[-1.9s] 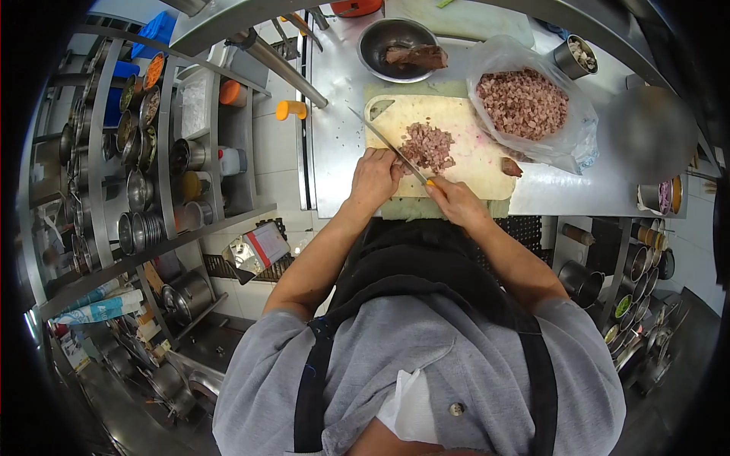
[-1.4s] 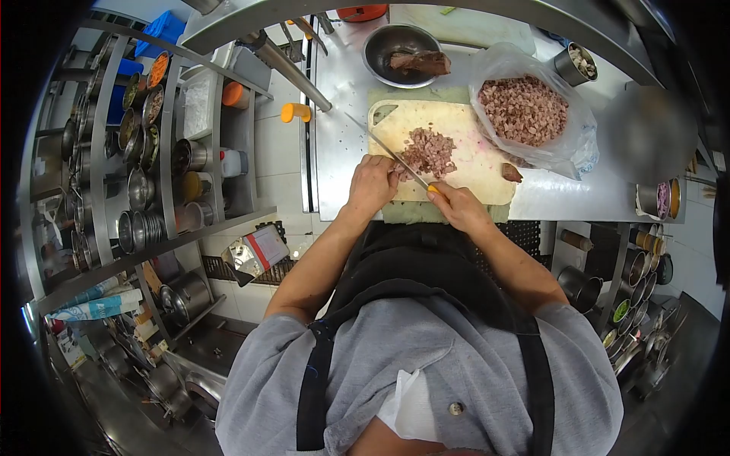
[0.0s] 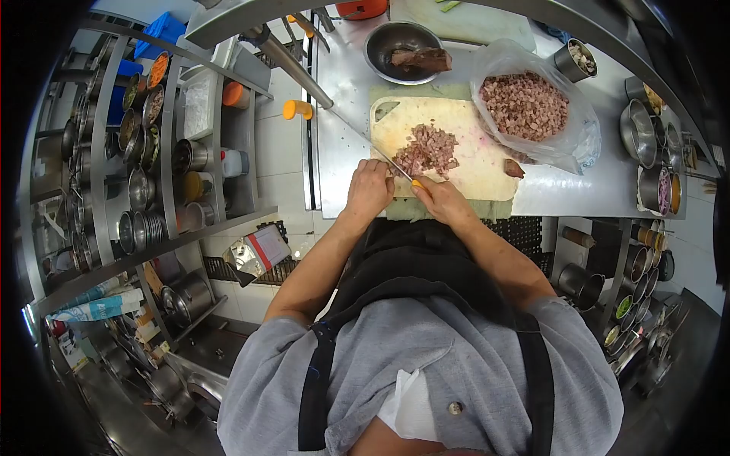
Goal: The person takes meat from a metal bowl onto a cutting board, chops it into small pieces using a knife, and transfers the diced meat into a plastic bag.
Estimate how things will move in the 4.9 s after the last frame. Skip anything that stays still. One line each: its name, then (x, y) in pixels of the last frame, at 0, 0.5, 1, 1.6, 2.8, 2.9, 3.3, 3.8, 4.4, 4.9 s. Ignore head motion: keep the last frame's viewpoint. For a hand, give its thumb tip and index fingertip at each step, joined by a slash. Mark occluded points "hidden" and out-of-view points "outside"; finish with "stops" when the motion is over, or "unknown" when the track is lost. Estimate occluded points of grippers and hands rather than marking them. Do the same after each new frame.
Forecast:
knife with orange handle: (384, 156) (389, 158) (419, 188) (434, 172) (414, 170) (412, 170) (402, 160) (400, 162) stops
small chunk of meat: (513, 169) (513, 169) (513, 169) (515, 175) (407, 174) stops
small pile of diced meat: (429, 150) (429, 150) (450, 153) (432, 147) stops
left hand: (389, 179)/(388, 169) (393, 178)/(390, 171) (457, 149)/(455, 141) (516, 171)/(512, 163) (395, 175)/(393, 169) stops
right hand: (415, 188)/(416, 182) (421, 196)/(422, 187) (438, 217)/(436, 200) (458, 213)/(458, 198) (449, 202)/(448, 199) (447, 203)/(447, 199) (432, 193)/(432, 191) (432, 193)/(434, 192) (425, 193)/(427, 192) (430, 197)/(432, 194)

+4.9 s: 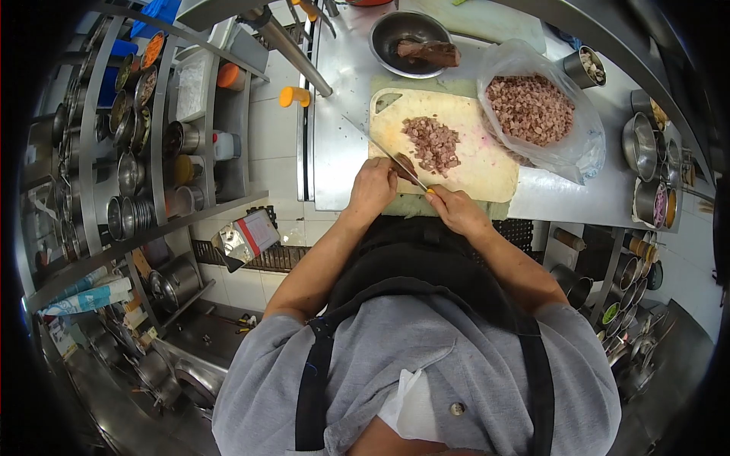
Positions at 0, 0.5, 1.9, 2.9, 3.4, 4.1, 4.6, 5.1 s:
knife with orange handle: (397, 162) (393, 161) (425, 157) (422, 161) (422, 160) (420, 159) (403, 156) (401, 155)
left hand: (392, 172)/(390, 167) (392, 173)/(390, 168) (394, 165)/(402, 155) (387, 166)/(396, 159) (391, 163)/(394, 157) (387, 156)/(386, 151) stops
right hand: (428, 196)/(430, 193) (424, 193)/(427, 191) (447, 195)/(447, 193) (443, 197)/(442, 193) (443, 197)/(442, 194) (442, 193)/(441, 192) (434, 188)/(437, 191) (433, 183)/(435, 184)

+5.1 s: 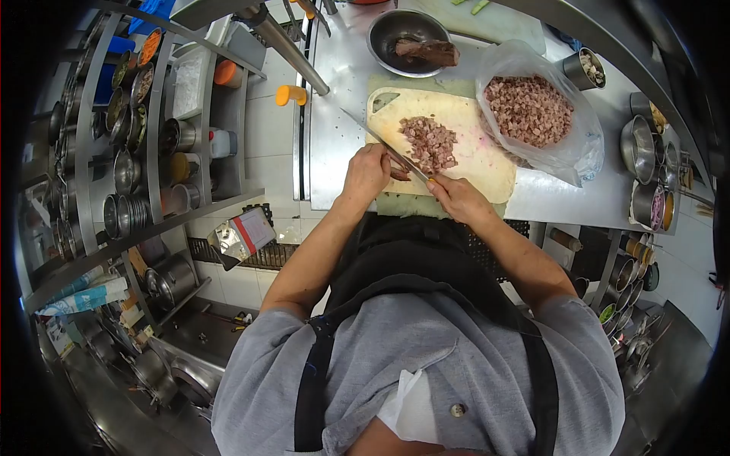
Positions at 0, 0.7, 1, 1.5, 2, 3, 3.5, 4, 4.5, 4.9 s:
knife with orange handle: (398, 155) (402, 148) (403, 153) (435, 153) (433, 160) (403, 140) (408, 143) (404, 150) (402, 155) (396, 148)
left hand: (385, 156)/(384, 155) (384, 174)/(387, 166) (385, 176)/(389, 165) (377, 131)/(381, 127) (397, 171)/(404, 156) (403, 170)/(400, 162) (403, 172)/(399, 161) (398, 166)/(396, 162) (397, 171)/(394, 162) (394, 173)/(390, 165)
right hand: (430, 184)/(432, 185) (434, 181)/(434, 179) (430, 188)/(430, 188) (455, 191)/(451, 192) (454, 197)/(452, 194) (423, 173)/(425, 168) (431, 177)/(433, 174) (426, 185)/(428, 184) (432, 187)/(432, 185) (424, 185)/(425, 182)

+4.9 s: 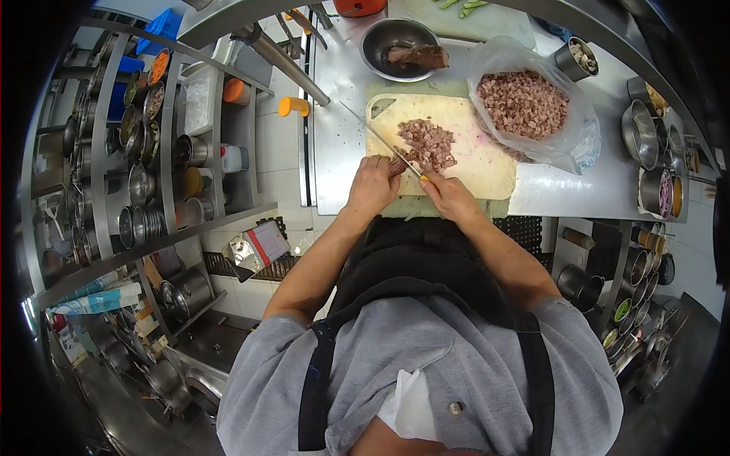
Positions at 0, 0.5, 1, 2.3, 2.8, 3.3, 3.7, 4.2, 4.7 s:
knife with orange handle: (394, 150) (390, 152) (380, 152) (377, 167) (404, 165) (482, 183) (496, 203) (502, 230) (482, 216)
small pile of diced meat: (428, 145) (428, 145) (428, 145) (428, 145) (428, 145) (428, 148) (422, 146) (456, 184) (437, 148)
left hand: (394, 175)/(389, 167) (389, 177)/(388, 168) (386, 176)/(385, 172) (377, 178)/(377, 175) (378, 168)/(379, 163) (414, 164)/(409, 143) (409, 173)/(402, 143) (465, 211)/(461, 177) (434, 145)/(427, 127)
right hand: (422, 183)/(425, 181) (418, 184)/(421, 183) (413, 186)/(416, 184) (408, 197)/(411, 194) (432, 200)/(433, 194) (483, 224)/(492, 215) (486, 239)/(493, 232) (488, 258)/(491, 253) (478, 256)/(486, 252)

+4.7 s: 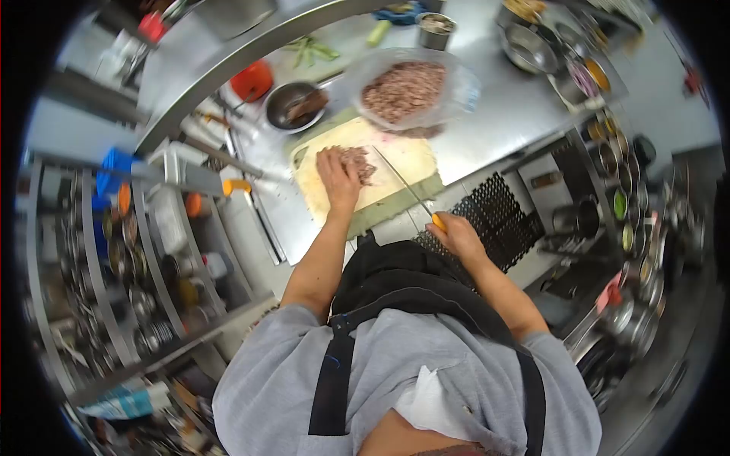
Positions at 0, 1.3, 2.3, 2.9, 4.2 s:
knife with orange handle: (413, 194) (389, 202) hidden (364, 153) (365, 155)
small pile of diced meat: (352, 164) (336, 169) hidden (335, 170) (335, 170)
left hand: (346, 162)/(334, 152) (334, 159)/(326, 146) (126, 265)/(90, 262) (319, 233)/(321, 211) (329, 244)/(330, 223)
right hand: (428, 227)/(436, 221) (408, 240)/(414, 225) (404, 231)/(411, 219) (387, 182)/(384, 166) (402, 197)/(404, 177)

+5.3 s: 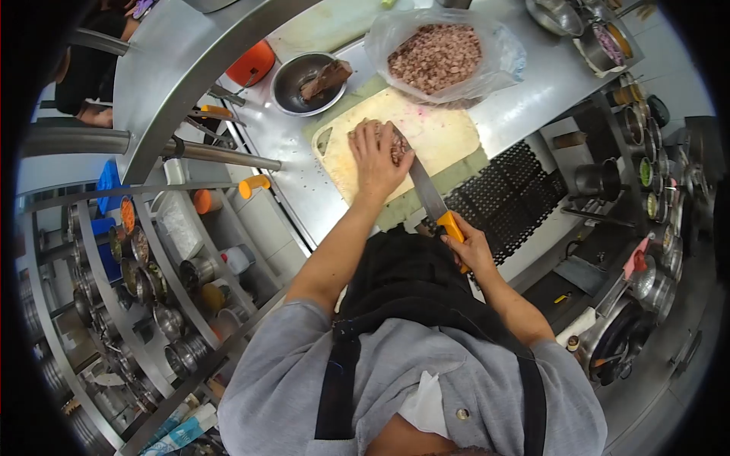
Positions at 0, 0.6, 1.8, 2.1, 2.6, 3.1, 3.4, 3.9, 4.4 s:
knife with orange handle: (427, 192) (424, 181) (442, 160) (445, 171) (433, 173) (421, 176) (401, 184) (484, 150) (449, 186)
small pile of diced meat: (387, 144) (383, 129) (388, 136) (386, 137) (375, 146) (390, 148) (371, 150) (446, 31) hidden
left hand: (409, 152)/(388, 124) (398, 121)/(398, 114) (383, 124)/(366, 104) (389, 133)/(380, 115) (371, 144)/(359, 129) (393, 145)/(383, 133) (371, 142)/(367, 134) (452, 24)/(449, 19) (384, 152)/(384, 140)
right hand: (443, 238)/(450, 213) (449, 236)/(450, 202) (468, 214)/(465, 180) (468, 220)/(467, 186) (461, 227)/(460, 194) (444, 218)/(446, 187) (423, 220)/(420, 184) (487, 211)/(496, 176) (459, 224)/(466, 202)

